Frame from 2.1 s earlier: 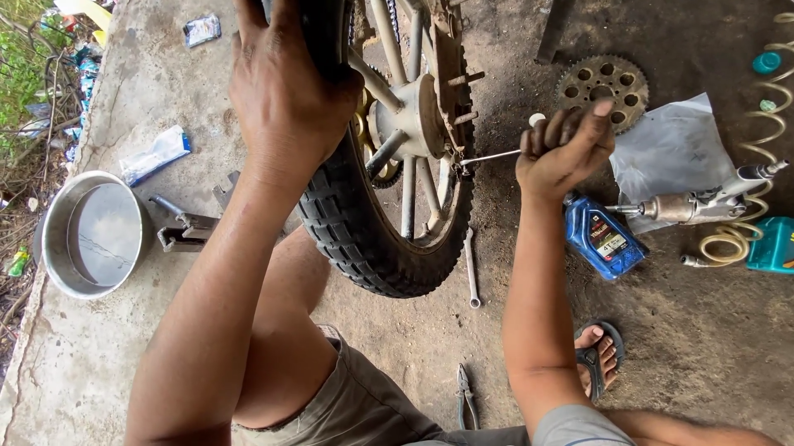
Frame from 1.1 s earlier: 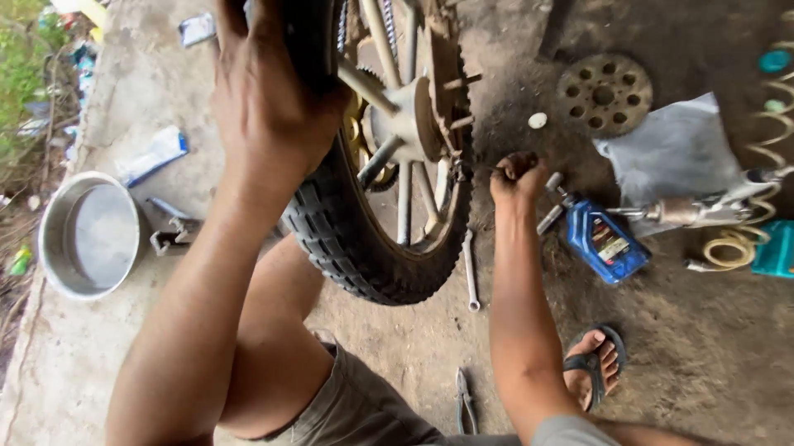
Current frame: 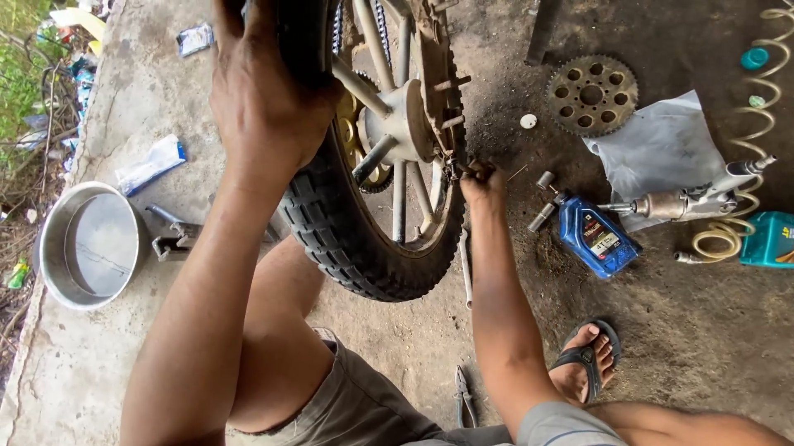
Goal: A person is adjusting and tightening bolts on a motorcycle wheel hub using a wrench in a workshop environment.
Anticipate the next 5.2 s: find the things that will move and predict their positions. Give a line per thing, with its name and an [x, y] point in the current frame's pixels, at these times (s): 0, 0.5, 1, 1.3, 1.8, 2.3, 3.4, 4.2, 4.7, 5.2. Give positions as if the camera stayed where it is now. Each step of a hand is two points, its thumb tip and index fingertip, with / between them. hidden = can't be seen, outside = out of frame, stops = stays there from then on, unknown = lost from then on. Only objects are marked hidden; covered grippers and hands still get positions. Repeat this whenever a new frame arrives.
small silver wrench: [464, 170] [485, 158] [492, 161] [495, 162] [467, 178] hidden hidden [479, 167] [490, 160] hidden
left hand: [319, 85]/outside [322, 82]/[288, 5] [321, 86]/[281, 6] [324, 85]/[282, 15] [321, 90]/[283, 14] [327, 89]/[283, 26] [326, 87]/[285, 24] [322, 94]/[282, 27] [326, 92]/[278, 23] [330, 92]/[286, 26]
right hand: [487, 163]/[489, 164] [569, 130]/[536, 144] [480, 159]/[472, 156] [580, 126]/[558, 148] [485, 176]/[478, 182] [433, 145]/[421, 146] [374, 153]/[381, 163] [525, 150]/[515, 160] [570, 123]/[546, 138] [401, 137]/[405, 163]

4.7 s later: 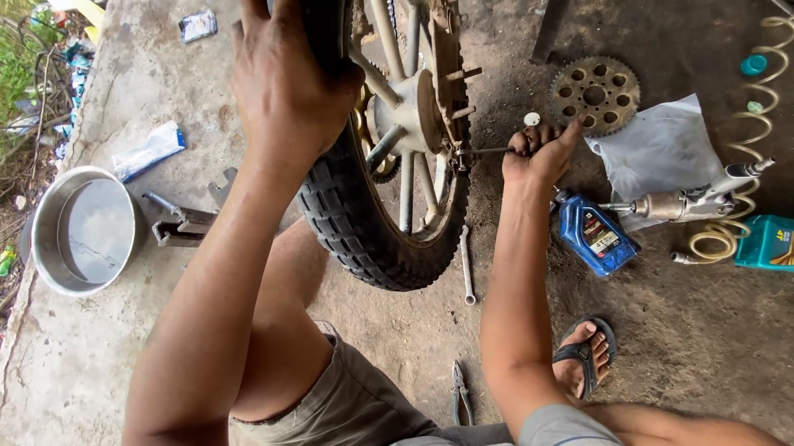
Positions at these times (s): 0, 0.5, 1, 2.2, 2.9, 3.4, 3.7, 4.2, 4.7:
left hand: [344, 68]/outside [348, 68]/outside [337, 69]/outside [345, 71]/outside [341, 71]/outside [340, 68]/outside [344, 73]/[301, 1] [343, 73]/outside [349, 74]/outside
right hand: [580, 114]/[556, 129] [416, 118]/[418, 146] [489, 160]/[493, 158] [394, 141]/[395, 143] [529, 142]/[530, 150] [552, 132]/[550, 146] [538, 112]/[520, 112] [565, 115]/[559, 115] [413, 100]/[431, 98]

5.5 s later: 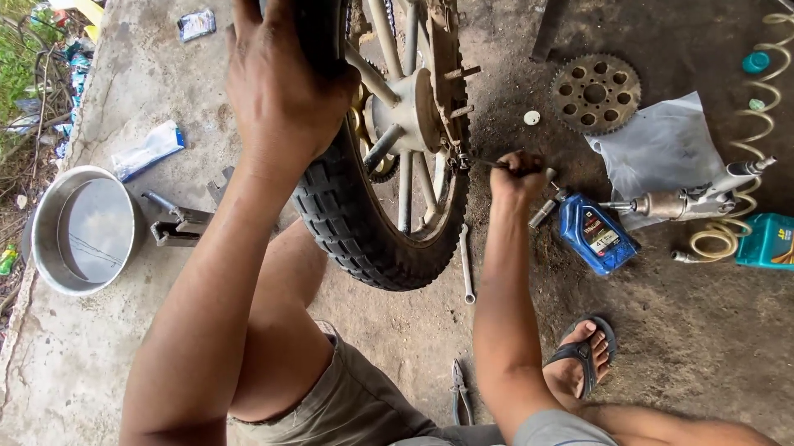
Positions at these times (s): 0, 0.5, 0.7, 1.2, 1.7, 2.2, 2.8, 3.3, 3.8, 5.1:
small silver wrench: [491, 164] [486, 155] [493, 151] [494, 148] [495, 144] [471, 160] [484, 148] [476, 162] hidden [496, 147]
left hand: [338, 75]/outside [339, 74]/outside [344, 74]/outside [337, 71]/[312, 24] [332, 70]/[303, 45] [340, 69]/[300, 15] [340, 74]/[306, 31] [335, 75]/[303, 45] [338, 73]/[305, 31] [339, 82]/[306, 51]
right hand: [542, 159]/[537, 163] [542, 145]/[539, 153] [569, 130]/[556, 148] [451, 102]/[437, 108] [577, 98]/[553, 123] [502, 153]/[502, 153] [531, 105]/[512, 126] [509, 150]/[510, 157] [471, 95]/[464, 126] [568, 100]/[539, 124]

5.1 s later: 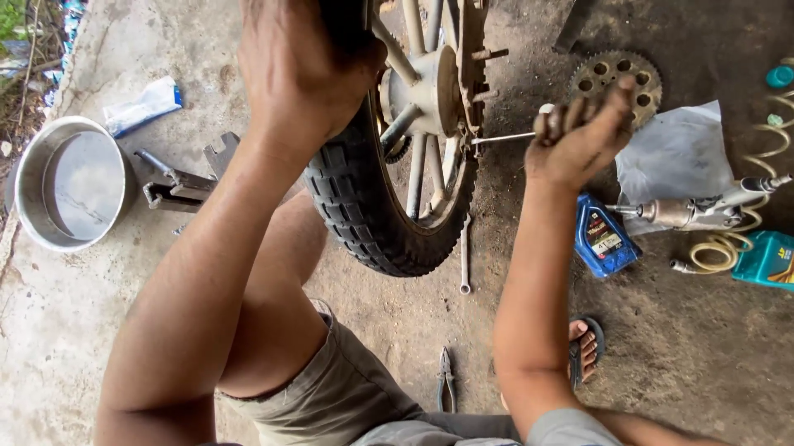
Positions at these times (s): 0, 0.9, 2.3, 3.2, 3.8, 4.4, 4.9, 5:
small silver wrench: [519, 136] hidden [505, 135] [507, 146] [507, 151] [511, 146] [514, 141] [499, 146]
left hand: [360, 49]/[328, 9] [362, 44]/[333, 5] [360, 55]/[330, 13] [365, 54]/outside [348, 53]/outside [356, 48]/outside [361, 50]/outside [362, 43]/outside
right hand: [603, 93]/[568, 116] [470, 81]/[458, 110] [587, 79]/[561, 108] [435, 73]/[425, 74] [585, 130]/[570, 141] [429, 89]/[417, 115] [596, 123]/[581, 133] [561, 140]/[548, 146]

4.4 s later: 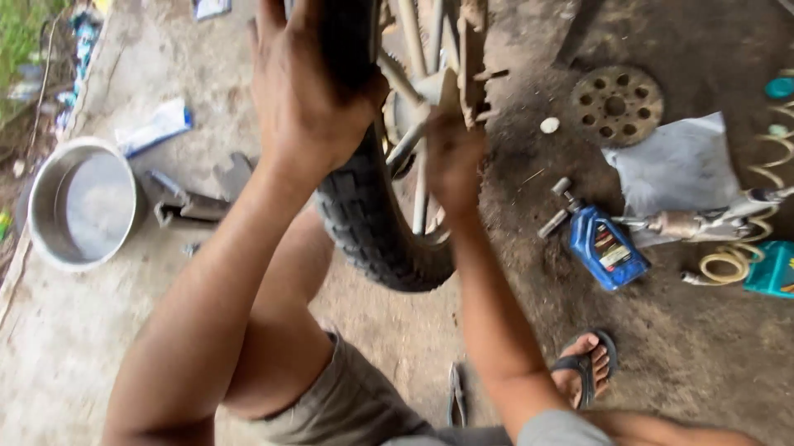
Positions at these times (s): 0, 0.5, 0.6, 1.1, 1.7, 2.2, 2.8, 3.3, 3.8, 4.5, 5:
small silver wrench: [515, 156] [519, 151] [503, 156] [500, 161] [527, 157] [522, 159] [518, 160] [521, 155] [530, 148] [497, 140] [510, 148]
left hand: [363, 69]/outside [368, 71]/[332, 6] [369, 65]/outside [365, 63]/outside [367, 65]/[337, 0] [370, 69]/[341, 25] [365, 71]/outside [371, 65]/outside [372, 65]/outside [370, 67]/[346, 3] [373, 63]/outside
right hand: [434, 105]/[423, 129] [599, 131]/[585, 142] [565, 149]/[552, 156] [561, 158]/[541, 164] [605, 126]/[590, 140] [412, 108]/[405, 134] [600, 156]/[587, 166] [613, 139]/[587, 156] [633, 119]/[599, 138] [563, 92]/[525, 126] [442, 91]/[430, 113]

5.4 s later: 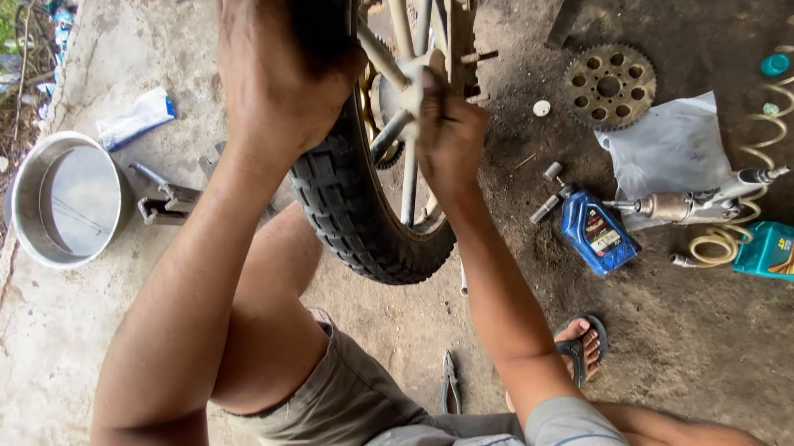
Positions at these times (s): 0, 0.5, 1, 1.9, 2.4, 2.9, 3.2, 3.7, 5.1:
small silver wrench: [505, 147] [512, 151] [509, 149] [513, 147] [520, 150] [490, 141] [501, 137] [517, 129] [494, 149]
left hand: [346, 48]/[311, 8] [347, 53]/[306, 0] [341, 46]/outside [348, 53]/outside [346, 41]/outside [344, 45]/outside [342, 45]/[308, 6] [344, 45]/[303, 2] [338, 45]/outside
right hand: [435, 88]/[422, 107] [595, 132]/[582, 148] [594, 130]/[573, 152] [596, 120]/[574, 142] [622, 121]/[586, 148] [559, 101]/[535, 112] [592, 93]/[562, 117] [552, 77]/[563, 82] [483, 155]/[503, 152]

